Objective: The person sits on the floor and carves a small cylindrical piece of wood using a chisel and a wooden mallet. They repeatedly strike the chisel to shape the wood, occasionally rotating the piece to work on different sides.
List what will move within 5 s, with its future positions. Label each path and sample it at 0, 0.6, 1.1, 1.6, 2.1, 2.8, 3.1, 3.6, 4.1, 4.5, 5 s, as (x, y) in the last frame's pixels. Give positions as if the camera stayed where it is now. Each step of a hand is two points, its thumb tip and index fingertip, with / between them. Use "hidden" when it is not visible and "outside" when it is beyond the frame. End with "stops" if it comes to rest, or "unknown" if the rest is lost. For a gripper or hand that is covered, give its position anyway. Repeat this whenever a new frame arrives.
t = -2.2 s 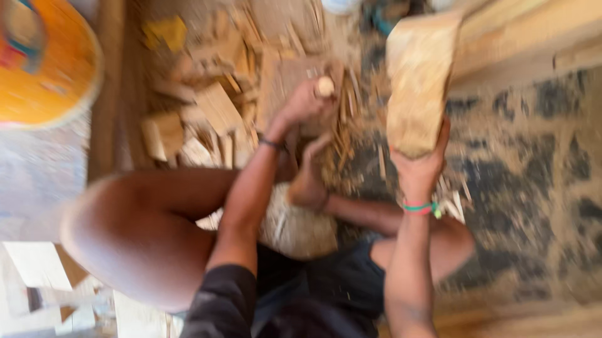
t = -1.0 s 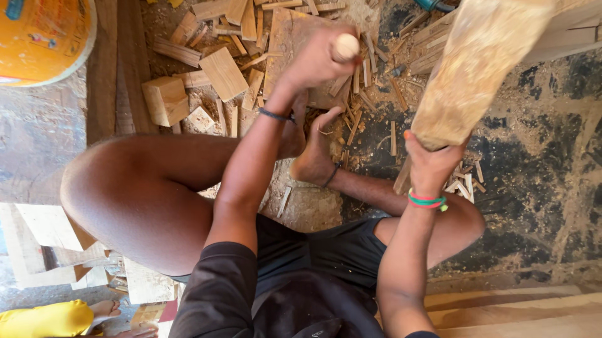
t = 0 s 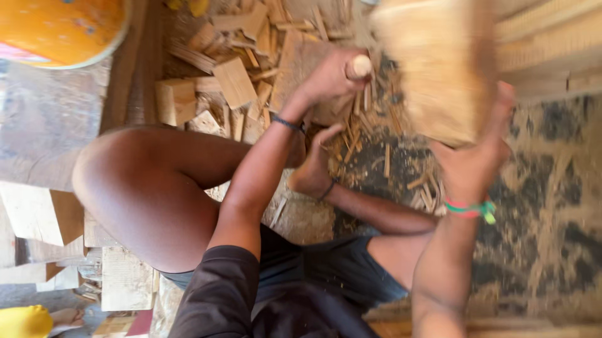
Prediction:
wooden mallet: (442, 80) (402, 78) (385, 67) (420, 101) (430, 121) (420, 116) (420, 116) (425, 104) (468, 93) (503, 85) (476, 76)
wooden-handled chisel: (358, 68) hidden hidden (329, 76) (340, 55) (343, 64) (356, 72) (357, 69) (352, 63) (355, 69) (344, 64)
left hand: (370, 80)/(368, 68) (360, 78)/(363, 54) (359, 78)/(359, 64) (342, 83)/(340, 74) (358, 66)/(348, 57) (358, 78)/(348, 67) (365, 85)/(361, 75) (364, 79)/(359, 70) (363, 77)/(354, 68) (364, 83)/(360, 70) (355, 77)/(349, 66)
right hand: (432, 131)/(509, 94) (402, 124)/(462, 79) (410, 115)/(451, 71) (385, 142)/(415, 120) (384, 155)/(386, 153) (376, 155)/(382, 152) (378, 155)/(385, 152) (382, 151)/(395, 143) (411, 144)/(443, 129) (443, 122)/(492, 109) (431, 125)/(510, 95)

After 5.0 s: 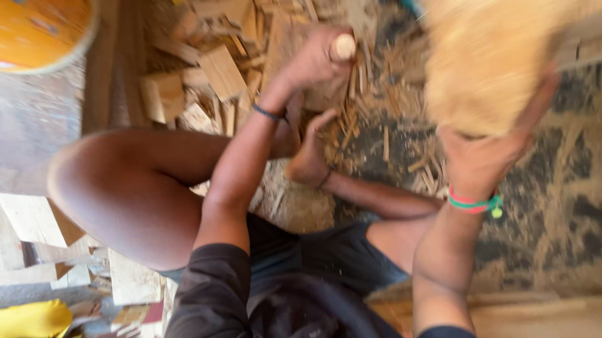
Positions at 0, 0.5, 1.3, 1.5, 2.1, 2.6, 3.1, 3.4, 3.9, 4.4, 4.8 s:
wooden mallet: (489, 70) (423, 71) (441, 44) (417, 74) (404, 57) stops
wooden-handled chisel: (342, 48) (337, 47) (322, 59) (309, 57) (244, 31) (256, 42) (279, 50) (297, 57) (310, 61) (332, 62) (354, 41)
left hand: (355, 62)/(348, 50) (349, 64)/(354, 49) (334, 80)/(333, 72) (325, 67)/(320, 62) (277, 28)/(262, 28) (289, 39)/(274, 37) (305, 48)/(290, 44) (320, 56)/(303, 50) (333, 65)/(318, 52) (353, 72)/(342, 62) (368, 59)/(359, 47)
right hand: (436, 116)/(524, 84) (411, 121)/(475, 68) (403, 110)/(468, 66) (388, 120)/(434, 94) (344, 80)/(355, 57) (303, 87)/(304, 75) (308, 82)/(310, 75) (311, 87)/(315, 89) (327, 96)/(329, 90) (352, 107)/(350, 104) (400, 58)/(391, 63)

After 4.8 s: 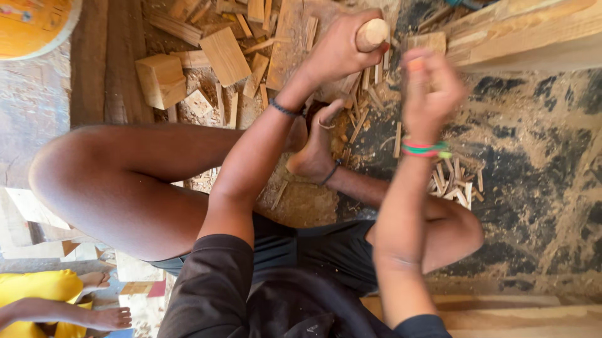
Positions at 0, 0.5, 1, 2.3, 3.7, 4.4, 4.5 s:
wooden-handled chisel: (372, 36) (367, 47) (364, 58) hidden (254, 25) (258, 32) (269, 35)
left hand: (387, 57)/(377, 42) (362, 76)/(368, 49) (374, 72)/(372, 55) (369, 82)/(370, 65) (293, 17)/(275, 19) (295, 19)/(277, 23) (304, 24)/(286, 28)
right hand: (422, 61)/(412, 64) (303, 23)/(338, 28) (413, 44)/(391, 37) (302, 8)/(335, 5) (310, 62)/(316, 51) (333, 65)/(338, 69) (370, 89)/(374, 92)

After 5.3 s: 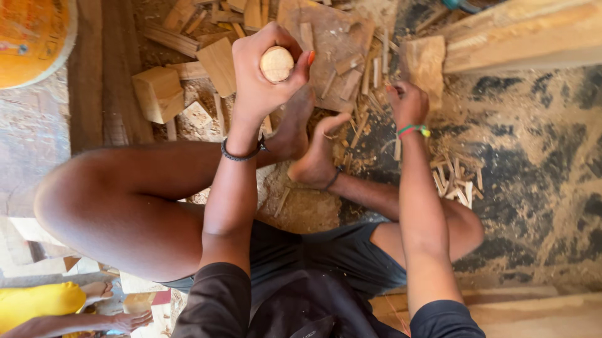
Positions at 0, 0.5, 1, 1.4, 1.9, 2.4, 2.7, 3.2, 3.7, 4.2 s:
wooden-handled chisel: (277, 65) (278, 56) (294, 60) (294, 56) (302, 66) (333, 65) (335, 63) (340, 40) (344, 49) hidden
left hand: (310, 55)/(293, 56) (307, 49)/(289, 48) (323, 57)/(301, 51) (320, 54)/(297, 47) (333, 62)/(312, 58) (361, 66)/(346, 59) (357, 68)/(342, 58) (359, 58)/(347, 47) (363, 60)/(352, 48) (367, 53)/(362, 32)
right hand: (391, 89)/(395, 89) (375, 80)/(375, 78) (323, 76)/(326, 72) (317, 77)/(321, 66) (335, 88)/(336, 83) (378, 113)/(376, 111) (389, 114)/(386, 109) (425, 57)/(419, 48) (423, 34)/(454, 13) outside

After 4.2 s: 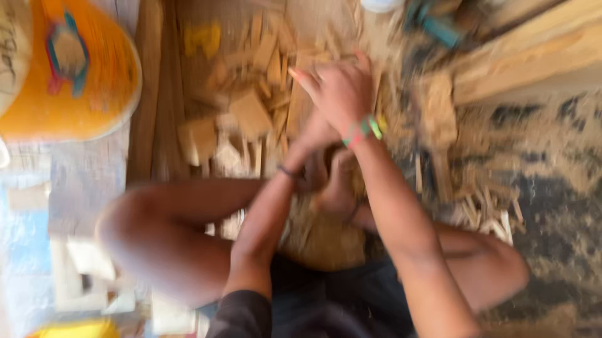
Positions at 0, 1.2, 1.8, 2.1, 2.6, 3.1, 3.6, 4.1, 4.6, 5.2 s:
wooden mallet: (437, 120) (437, 120) (437, 120) (437, 120) (423, 116) (426, 115) (428, 108) (515, 140) (558, 182) (468, 128)
wooden-handled chisel: hidden (322, 105) (335, 109) (336, 110) (369, 107) (373, 111) (350, 50) (356, 66) (358, 73) (346, 84)
left hand: (375, 89)/(370, 71) (350, 108)/(330, 98) (355, 111)/(340, 99) (363, 112)/(344, 100) (381, 117)/(372, 103) (381, 128)/(378, 112) (369, 68)/(356, 58) (369, 88)/(363, 76) (372, 92)/(361, 80) (360, 99)/(352, 89)
right hand: (310, 13)/(336, 27) (337, 102)/(336, 108) (327, 115)/(331, 102) (355, 118)/(355, 111) (406, 147)/(436, 143) (405, 149)/(438, 145) (417, 147)/(428, 145) (430, 165)/(457, 147) (480, 180)/(578, 172) (431, 170)/(482, 156)

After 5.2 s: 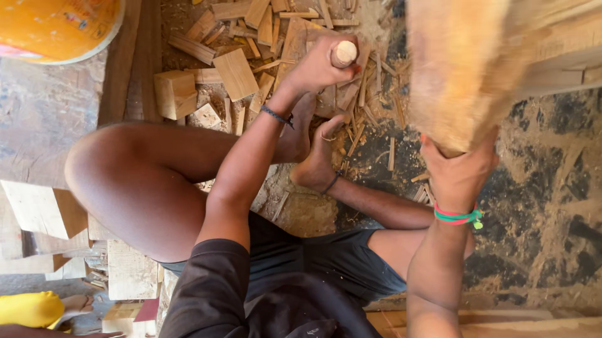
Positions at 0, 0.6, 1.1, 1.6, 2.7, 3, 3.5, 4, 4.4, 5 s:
wooden mallet: (461, 75) (425, 79) (374, 90) (420, 98) (401, 90) (395, 87) stops
wooden-handled chisel: (343, 54) (348, 67) (333, 61) (320, 54) (323, 62) (295, 57) (216, 25) (239, 33) (246, 33) (237, 27)
small wooden peg: hidden hidden hidden hidden hidden hidden hidden (362, 76) (358, 85) (299, 68)
left hand: (356, 70)/(349, 60) (359, 80)/(358, 66) (346, 90)/(343, 80) (337, 66)/(330, 61) (340, 68)/(329, 69) (320, 67)/(317, 55) (242, 7)/(233, 19) (267, 15)/(256, 27) (274, 20)/(262, 31) (263, 11)/(253, 23)
right hand: (423, 132)/(470, 115) (410, 137)/(444, 122) (379, 144)/(411, 118) (390, 130)/(409, 130) outside/(348, 1) outside/(279, 0) (320, 83)/(316, 71) (371, 57)/(371, 47) (383, 66)/(354, 59) (308, 73)/(309, 64)

